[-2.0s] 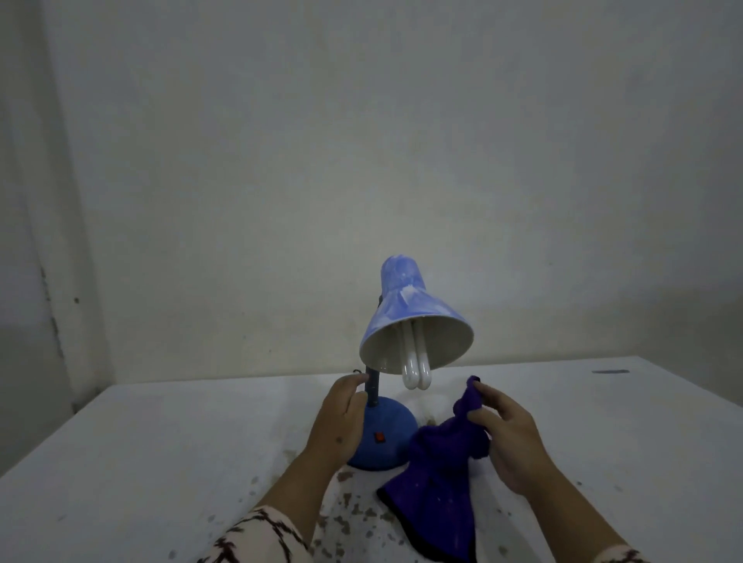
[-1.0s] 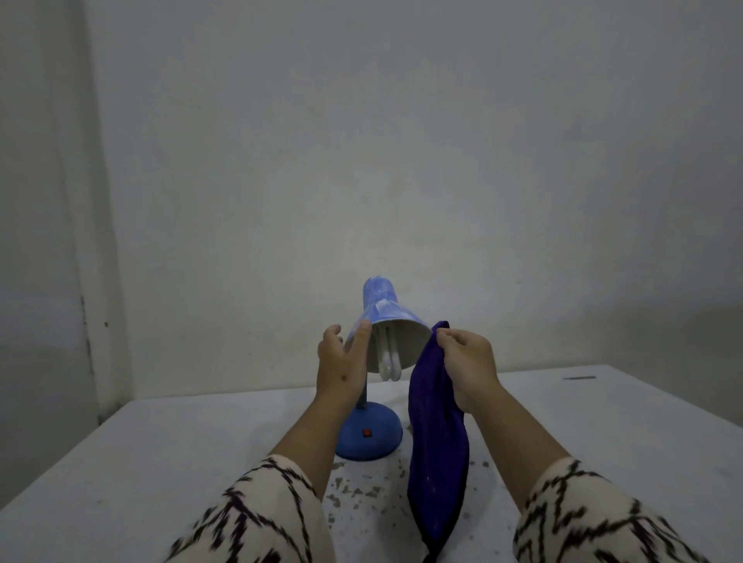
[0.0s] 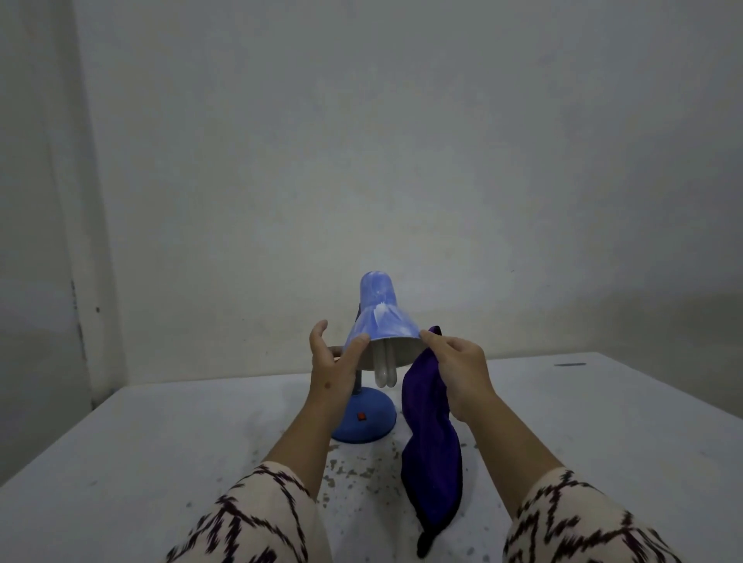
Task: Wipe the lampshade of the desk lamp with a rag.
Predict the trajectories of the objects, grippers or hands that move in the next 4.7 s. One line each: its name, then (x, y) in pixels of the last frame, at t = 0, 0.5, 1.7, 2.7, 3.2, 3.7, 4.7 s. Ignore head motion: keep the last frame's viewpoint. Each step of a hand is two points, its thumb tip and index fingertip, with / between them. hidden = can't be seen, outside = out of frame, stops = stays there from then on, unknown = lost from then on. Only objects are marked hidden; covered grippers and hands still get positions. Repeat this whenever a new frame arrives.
purple rag: (430, 441) (428, 452) (437, 362) (410, 378) (409, 379) (415, 375) (417, 382)
blue desk lamp: (381, 327) (381, 346) (382, 345) (382, 349) (383, 348) (382, 344) (387, 355)
left hand: (362, 332)/(328, 315) (364, 355)/(330, 328) (351, 279)/(352, 287) (366, 274)/(388, 284) (364, 272)/(391, 287) (360, 272)/(387, 285) (367, 286)/(385, 290)
right hand: (418, 328)/(417, 343) (420, 352)/(423, 353) (421, 278)/(405, 265) (393, 289)/(378, 282) (392, 298)/(374, 287) (386, 282)/(371, 273) (381, 299)/(356, 291)

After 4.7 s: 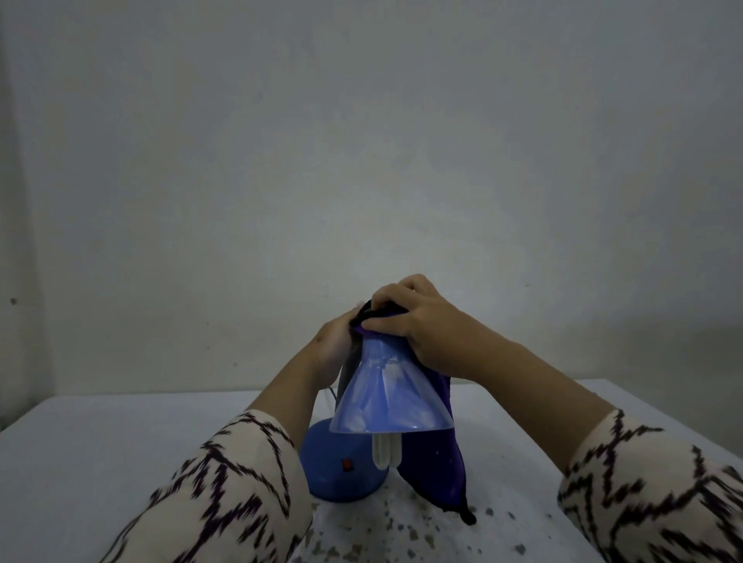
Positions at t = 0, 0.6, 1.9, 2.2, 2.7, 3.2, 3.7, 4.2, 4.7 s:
purple rag: (432, 450) (436, 448) (421, 450) (414, 456) (412, 450) (408, 456) (414, 457) (410, 452) (411, 451)
left hand: (367, 304)/(391, 312) (357, 296)/(394, 313) (339, 285)/(391, 304) (351, 286)/(403, 319) (378, 300)/(405, 330) (382, 304)/(401, 336) (380, 303)/(399, 336) (376, 303)/(400, 328) (376, 301)/(399, 327)
right hand: (388, 329)/(356, 315) (391, 300)/(366, 295) (370, 318)/(342, 313) (392, 347)/(365, 339) (417, 334)/(396, 315) (425, 362)/(407, 352) (416, 353)/(389, 346) (407, 334)/(397, 311) (406, 326)/(395, 304)

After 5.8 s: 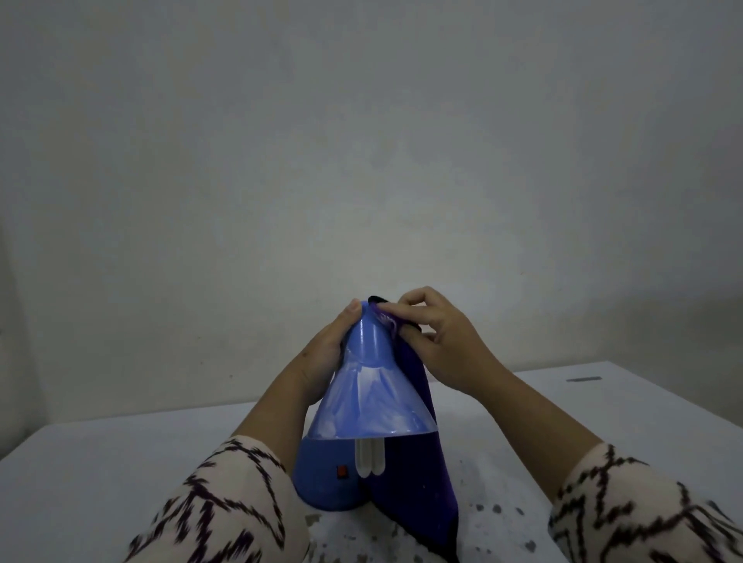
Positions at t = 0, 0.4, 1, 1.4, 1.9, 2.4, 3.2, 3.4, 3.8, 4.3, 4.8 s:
purple rag: (414, 459) (410, 461) (403, 461) (420, 451) (417, 448) (417, 466) (417, 467) (419, 464) (433, 451) (399, 475) (401, 471)
blue desk lamp: (369, 399) (368, 402) (369, 401) (364, 401) (368, 396) (370, 413) (375, 410) (377, 407) (359, 404) (361, 413) (360, 413)
left hand: (366, 302)/(393, 331) (364, 303)/(392, 334) (364, 303)/(392, 332) (352, 315)/(373, 331) (353, 324)/(376, 336) (355, 328)/(377, 335) (359, 323)/(382, 335) (360, 320)/(383, 332) (349, 321)/(365, 342) (350, 324)/(372, 338) (357, 323)/(370, 343)
right hand: (401, 321)/(374, 303) (404, 348)/(375, 342) (406, 346)/(392, 329) (368, 299)/(339, 298) (348, 314)/(332, 321) (350, 346)/(326, 357) (408, 344)/(370, 365) (418, 340)/(381, 359) (438, 334)/(412, 333) (394, 343)/(368, 338) (392, 322)/(368, 315)

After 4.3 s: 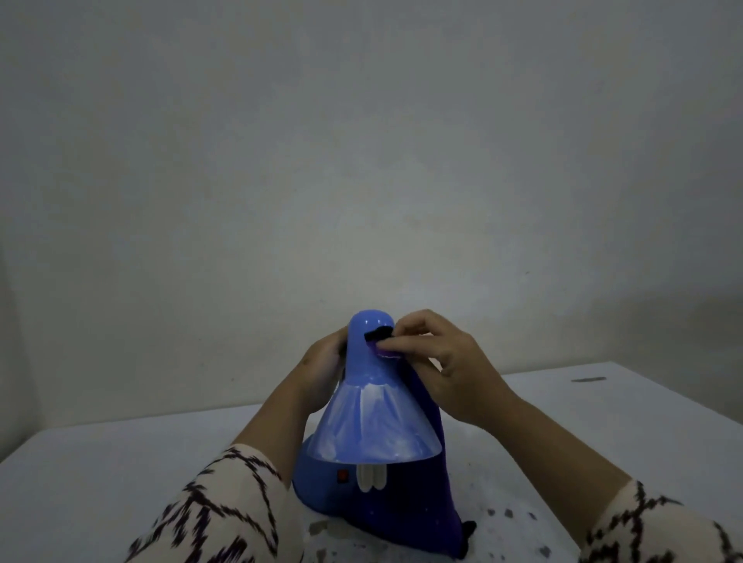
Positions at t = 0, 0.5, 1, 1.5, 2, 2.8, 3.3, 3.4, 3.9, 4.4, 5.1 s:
purple rag: (416, 482) (417, 478) (417, 478) (441, 471) (479, 473) (465, 506) (462, 523) (461, 525) (454, 523) (444, 522) (428, 562)
blue desk lamp: (373, 417) (372, 417) (372, 415) (378, 413) (378, 413) (378, 413) (373, 411) (374, 409) (373, 410) (366, 409) (354, 413)
left hand: (359, 325)/(381, 340) (365, 324)/(380, 345) (363, 325)/(374, 351) (366, 291)/(363, 291) (455, 284)/(461, 287) (399, 309)/(379, 287) (384, 319)/(365, 309) (385, 316)/(368, 307) (382, 314)/(376, 307) (378, 313)/(373, 308) (369, 313)/(365, 310)
right hand: (407, 345)/(380, 339) (405, 324)/(380, 316) (425, 366)/(399, 370) (442, 337)/(430, 320) (476, 319)/(469, 304) (462, 368)/(452, 351) (431, 383)/(415, 370) (426, 390)/(411, 377) (421, 396)/(399, 366) (416, 394)/(394, 359) (399, 442)/(381, 388)

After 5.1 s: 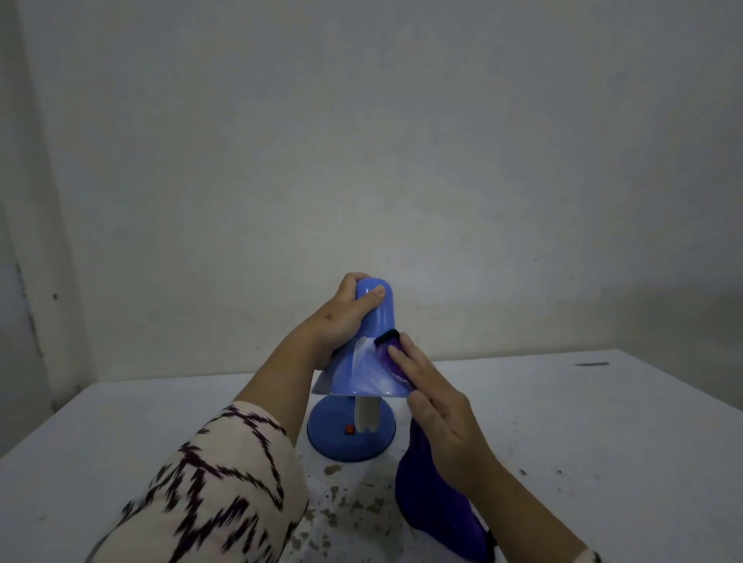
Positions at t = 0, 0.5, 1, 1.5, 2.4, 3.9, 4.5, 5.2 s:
right hand: (402, 383)/(389, 342) (425, 357)/(412, 331) (413, 383)/(404, 345) (418, 370)/(396, 338) (417, 346)/(402, 325) (412, 348)/(402, 321) (410, 361)/(399, 322) (414, 358)/(408, 324)

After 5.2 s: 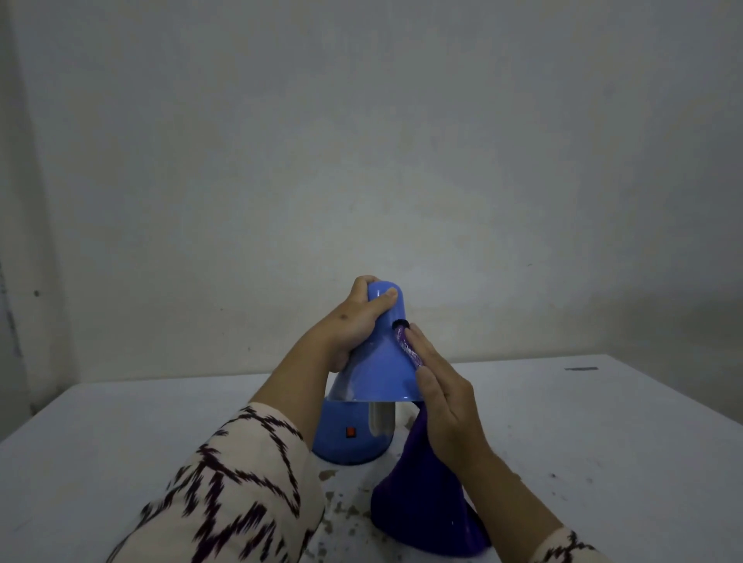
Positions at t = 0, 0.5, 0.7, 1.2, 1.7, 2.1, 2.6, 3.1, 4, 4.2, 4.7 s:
purple rag: (420, 478) (419, 479) (411, 494) (415, 479) (418, 490) (410, 480) (417, 474) (419, 484) (429, 476) (427, 470) (418, 472)
blue desk lamp: (376, 370) (378, 377) (364, 379) (375, 375) (369, 382) (361, 376) (371, 375) (365, 374) (379, 372) (385, 369) (369, 365)
left hand: (392, 287)/(386, 285) (397, 292)/(390, 290) (392, 288)/(388, 289) (397, 289)/(389, 286) (400, 294)/(393, 290) (385, 287)/(400, 278) (389, 288)/(409, 288) (391, 287)/(407, 290) (397, 286)/(410, 288) (390, 285)/(406, 288) (380, 280)/(398, 284)
right hand: (416, 362)/(409, 326) (418, 362)/(411, 327) (384, 384)/(367, 344) (400, 363)/(392, 326) (401, 378)/(390, 338) (386, 371)/(380, 331) (403, 351)/(401, 318) (405, 387)/(391, 356) (410, 358)/(402, 328) (414, 331)/(393, 336) (398, 354)/(396, 324)

